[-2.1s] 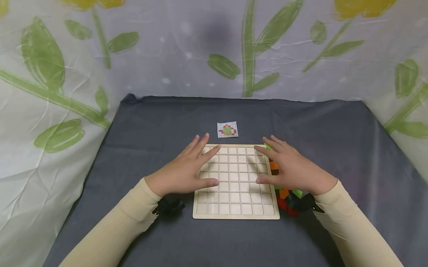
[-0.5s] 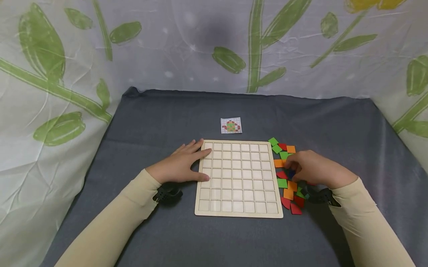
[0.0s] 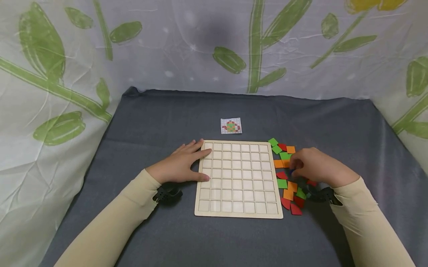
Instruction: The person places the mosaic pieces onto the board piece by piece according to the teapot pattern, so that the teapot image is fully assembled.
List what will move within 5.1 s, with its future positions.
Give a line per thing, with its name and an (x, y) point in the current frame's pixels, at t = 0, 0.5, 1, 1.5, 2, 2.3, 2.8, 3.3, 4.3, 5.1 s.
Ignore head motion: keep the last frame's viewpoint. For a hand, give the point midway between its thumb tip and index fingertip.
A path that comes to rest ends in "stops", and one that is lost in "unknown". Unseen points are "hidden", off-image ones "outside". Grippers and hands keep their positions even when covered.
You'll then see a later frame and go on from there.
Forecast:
blue semicircle tile: (292, 172) (262, 152) (237, 146) stops
red quarter-circle tile: (282, 176) (282, 176) (282, 176) (282, 176) (282, 176) (282, 176) (282, 176) (279, 176) (259, 158) (226, 154)
right hand: (283, 173) (256, 154) (232, 148) (231, 150) (239, 146) (254, 150) (274, 165) (272, 177) (252, 159) (222, 153)

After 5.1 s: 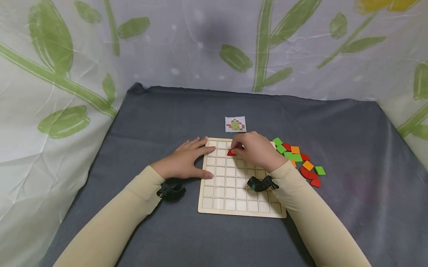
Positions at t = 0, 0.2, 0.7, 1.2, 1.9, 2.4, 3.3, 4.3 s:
orange square tile: (282, 163) (282, 163) (282, 163) (282, 163) (282, 163) (283, 164) (246, 151) (241, 154)
right hand: (227, 151) (226, 153) (227, 154) (248, 145) (276, 164) (276, 166) (241, 150) (237, 153)

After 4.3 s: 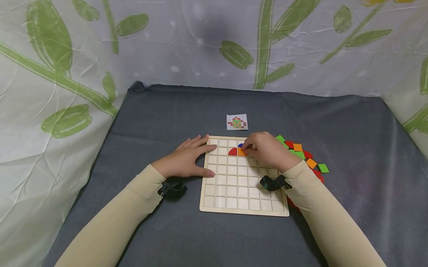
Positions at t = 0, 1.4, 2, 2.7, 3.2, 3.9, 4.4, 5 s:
red quarter-circle tile: (289, 144) (289, 144) (289, 144) (290, 138) (264, 145) (251, 152) stops
right hand: (238, 151) (293, 153) (282, 146) (283, 140) (259, 143) (246, 151) (247, 151) (277, 141)

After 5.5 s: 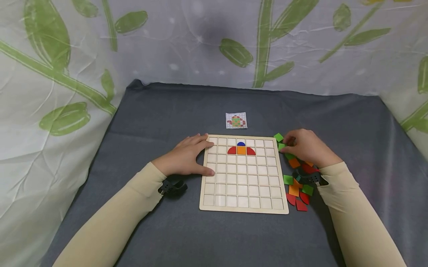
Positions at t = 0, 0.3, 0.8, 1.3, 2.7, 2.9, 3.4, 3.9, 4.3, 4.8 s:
green square tile: (282, 147) (283, 145) (262, 154) (252, 160) stops
green square tile: (279, 137) (279, 137) (279, 137) (279, 137) (278, 136) (279, 136) (268, 137) (245, 152) (242, 158) (241, 159)
right hand: (274, 148) (277, 147) (257, 155) (246, 160) (273, 137) (273, 136) (264, 140) (241, 154) (237, 158) (236, 158)

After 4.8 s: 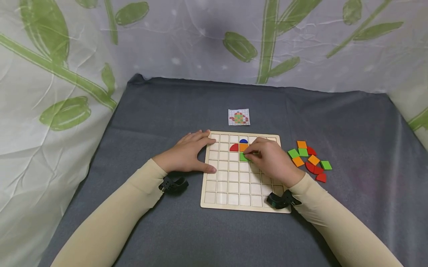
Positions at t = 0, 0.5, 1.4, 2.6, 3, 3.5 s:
green square tile: (293, 154) (293, 154) (293, 154) (289, 155) (280, 150) (250, 151)
right hand: (238, 156) (245, 154) (277, 151) (280, 156) (274, 151) (246, 151)

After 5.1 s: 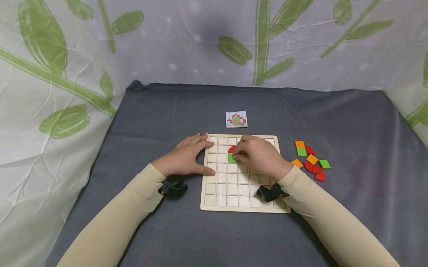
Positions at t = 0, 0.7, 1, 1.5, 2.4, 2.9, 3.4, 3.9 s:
orange square tile: (297, 163) (297, 163) (297, 163) (296, 166) (274, 161) (253, 165) stops
right hand: (229, 158) (262, 148) (279, 160) (286, 169) (269, 163) (248, 167) stops

